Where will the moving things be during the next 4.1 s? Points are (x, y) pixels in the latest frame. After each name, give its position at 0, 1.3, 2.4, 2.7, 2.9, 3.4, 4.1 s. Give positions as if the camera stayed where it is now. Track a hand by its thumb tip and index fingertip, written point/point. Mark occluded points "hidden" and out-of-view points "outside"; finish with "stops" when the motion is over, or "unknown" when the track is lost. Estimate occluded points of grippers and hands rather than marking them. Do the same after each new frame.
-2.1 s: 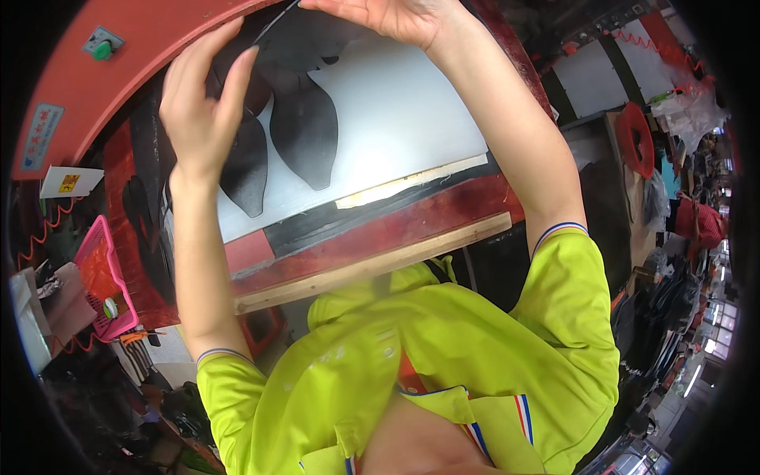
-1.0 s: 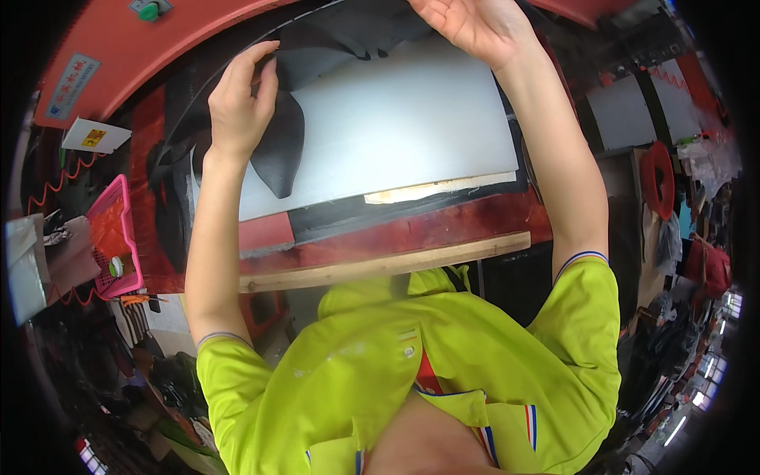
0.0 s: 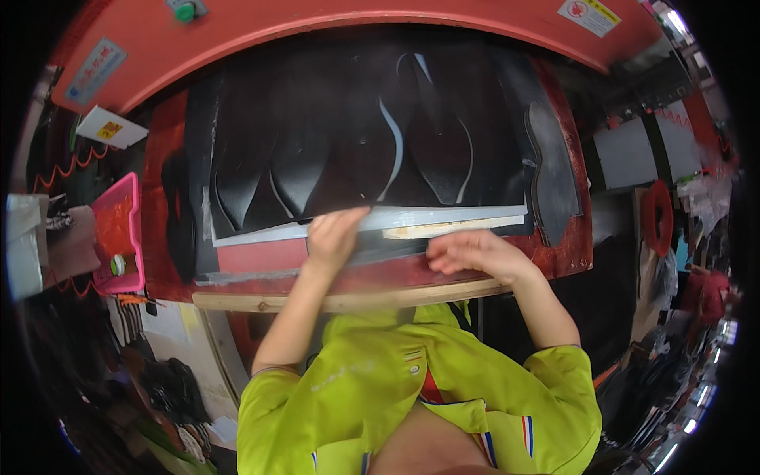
black sheet with shoe-shaped cutouts: (370, 137) (332, 95) (329, 66) (388, 48) (406, 41) (335, 119) (355, 128)
left hand: (351, 213)/(362, 208) (282, 147)/(279, 139) (244, 182)/(217, 165) (272, 87)/(246, 65) (304, 62)/(260, 42) (244, 176)/(243, 163) (207, 182)/(214, 168)
right hand: (448, 245)/(432, 242) (378, 114)/(371, 94) (368, 40)/(369, 24) (388, 37)/(391, 33) (398, 59)/(400, 57) (335, 175)/(323, 152) (325, 210)/(313, 170)

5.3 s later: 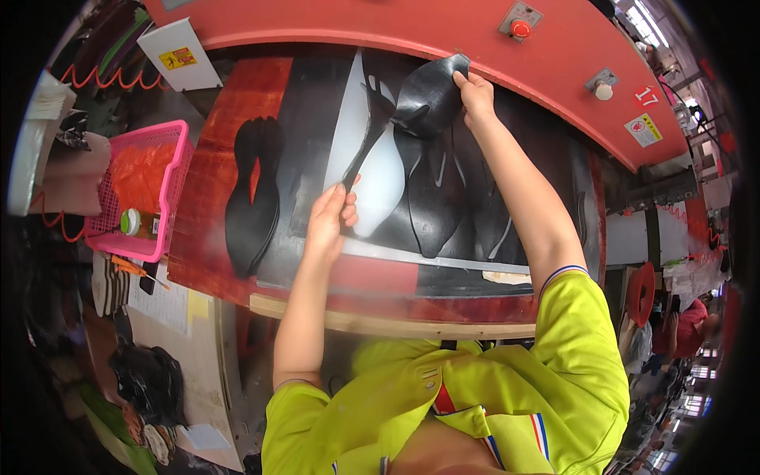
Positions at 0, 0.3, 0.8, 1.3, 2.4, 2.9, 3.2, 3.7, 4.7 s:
black sheet with shoe-shaped cutouts: (457, 184) (466, 188) (516, 188) (540, 207) stops
black cut shoe piece: (427, 97) (409, 93) hidden hidden hidden hidden hidden (466, 179) (489, 153)
black cut shoe piece: (433, 196) (433, 196) (433, 196) (433, 196) (459, 170) (470, 176) (471, 178) (460, 166) (465, 142)
left hand: (340, 185)/(356, 178) (324, 193)/(333, 183) (406, 219)/(395, 190) (415, 233)/(432, 176) (422, 233)/(457, 200) (449, 245)/(477, 209) (455, 246)/(485, 215) (438, 196)/(440, 170) (453, 144)/(449, 132)
right hand: (450, 71)/(445, 72) (441, 94)/(434, 89) (398, 253)/(404, 208) (418, 232)/(437, 192) (438, 244)/(461, 216) (472, 203)/(475, 199) (476, 199)/(470, 185) (491, 226)/(481, 212) (544, 223)/(549, 211)

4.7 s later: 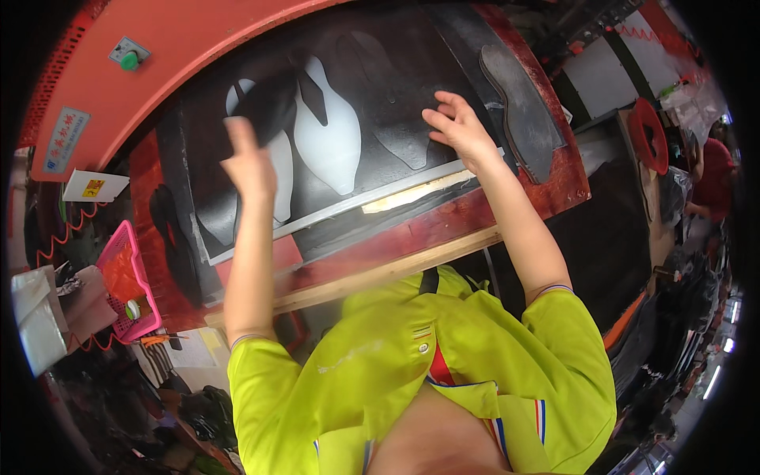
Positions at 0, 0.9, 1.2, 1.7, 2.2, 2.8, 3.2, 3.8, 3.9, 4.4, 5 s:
black sheet with shoe-shaped cutouts: (362, 125) (362, 125) (362, 125) (362, 125) (297, 131) (266, 65) (229, 80) (314, 139) (310, 137) (309, 129) (296, 120)
black cut shoe piece: (264, 107) (216, 50) (79, 157) (156, 242) (167, 234) (162, 243) stops
black cut shoe piece: (273, 101) (233, 36) (76, 159) (147, 241) (159, 226) hidden hidden hidden hidden hidden hidden
black cut shoe piece: (395, 107) (273, 3) (85, 149) (152, 237) (165, 232) hidden hidden hidden hidden hidden hidden
left hand: (232, 127)/(236, 114) (187, 69)/(197, 62) (53, 184)/(54, 174) (163, 287)/(159, 274) (209, 280)/(200, 270) (150, 154)/(152, 130) (149, 136)/(152, 114) (204, 179)/(193, 177) (202, 169)/(198, 169) (195, 150)/(201, 147) (191, 132)/(205, 132)
right hand: (414, 114)/(429, 96) (419, 112)/(420, 98) (424, 116)/(421, 104) (424, 122)/(427, 106) (435, 102)/(424, 77) outside outside (393, 119)/(378, 109) (383, 127)/(368, 118) (360, 142)/(344, 136) (298, 168)/(277, 139)

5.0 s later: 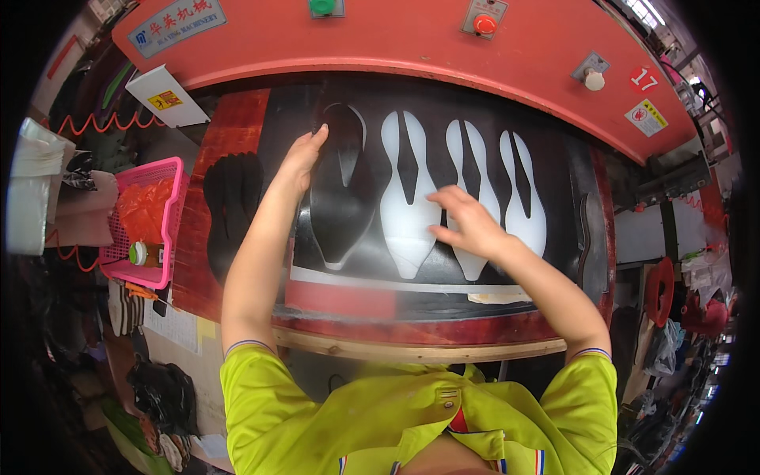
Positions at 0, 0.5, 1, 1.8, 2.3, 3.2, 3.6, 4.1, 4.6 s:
black sheet with shoe-shaped cutouts: (439, 184) (444, 194) (419, 153) (407, 160) (391, 191) (438, 184) (430, 189) (434, 164) (426, 165)
folded stained white cloth: hidden hidden hidden hidden hidden hidden (626, 14) (626, 14) (599, 4)
left hand: (325, 125)/(333, 133) (329, 124)/(345, 128) (326, 118)/(338, 131) (320, 186)/(344, 181) (345, 213)/(351, 171) (330, 186)/(329, 165) (316, 180)/(318, 162) (313, 158)/(314, 142) (308, 153)/(309, 142)
right hand: (433, 233)/(427, 196) (330, 244)/(340, 183) (400, 181)/(395, 159) (403, 206)/(396, 186) (373, 246)/(372, 184) (366, 260)/(354, 228) (464, 151)/(462, 139) (637, 54)/(632, 49) (626, 41)/(630, 39)

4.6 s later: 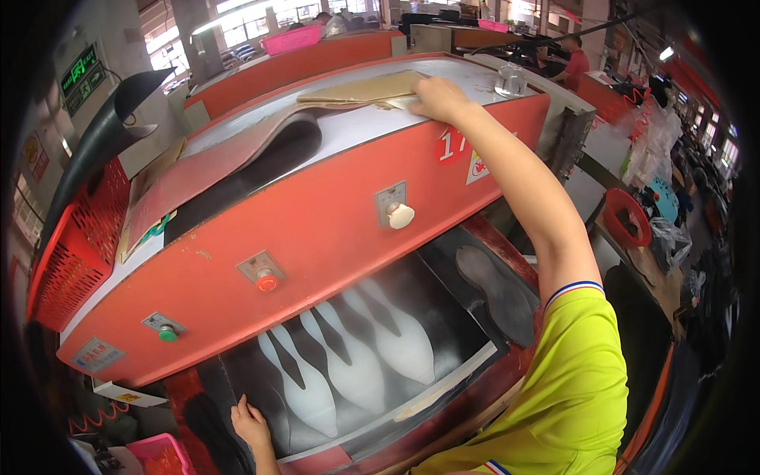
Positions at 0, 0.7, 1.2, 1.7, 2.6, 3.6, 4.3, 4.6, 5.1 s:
black sheet with shoe-shaped cutouts: (332, 368) (327, 379) (313, 423) stops
folded stained white cloth: (368, 89) (371, 113) (212, 449) (227, 442) (251, 425) stops
left hand: (248, 407)/(243, 397) (260, 401)/(252, 391) (225, 450)/(227, 432) (232, 450)/(218, 437) (246, 421)/(243, 411) (244, 419)/(242, 411) (245, 418)/(245, 413) (252, 419)/(251, 417) (254, 422)/(240, 413)
right hand: (415, 105)/(420, 94) (415, 112)/(411, 85) (234, 449)/(221, 446) (260, 407)/(255, 399) (278, 390)/(277, 384) (254, 403)/(240, 392) (256, 403)/(248, 396) (259, 399)/(249, 392) (259, 397)/(248, 386)

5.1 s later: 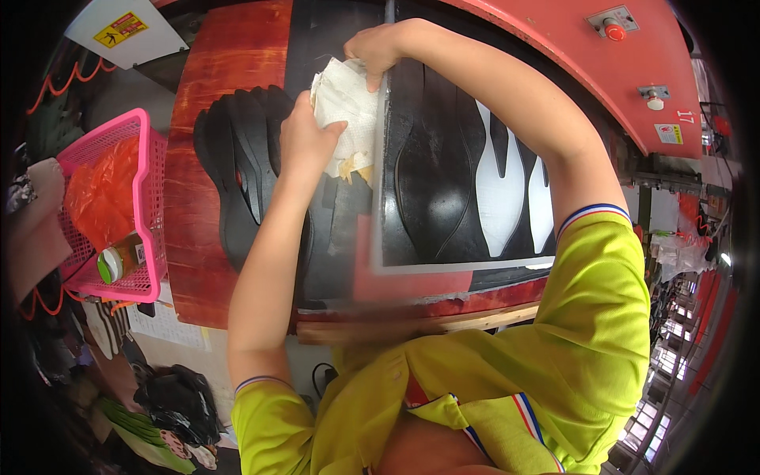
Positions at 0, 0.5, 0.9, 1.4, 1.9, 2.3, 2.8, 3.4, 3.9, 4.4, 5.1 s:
folded stained white cloth: (347, 116) (350, 119) (357, 113) (351, 118) (360, 118) (360, 115) (358, 114) (347, 89) (345, 82) (348, 81) (351, 81)
left hand: (346, 123)/(323, 100) (353, 128)/(333, 107) (362, 142)/(340, 113) (356, 125)/(334, 107) (363, 121)/(352, 106) (369, 109)/(358, 102) (326, 101)/(309, 77) (355, 137)/(362, 104) (347, 143)/(359, 109) (332, 122)/(357, 114) (342, 130)/(365, 120)
right hand: (378, 92)/(356, 72) (374, 96)/(352, 88) (366, 97)/(345, 88) (360, 90)/(339, 84) (372, 88)/(354, 84) (379, 86)/(358, 79) (344, 48)/(327, 30) (492, 173)/(489, 161) (392, 235)/(390, 208) (375, 230)/(358, 212) (380, 227)/(367, 212)

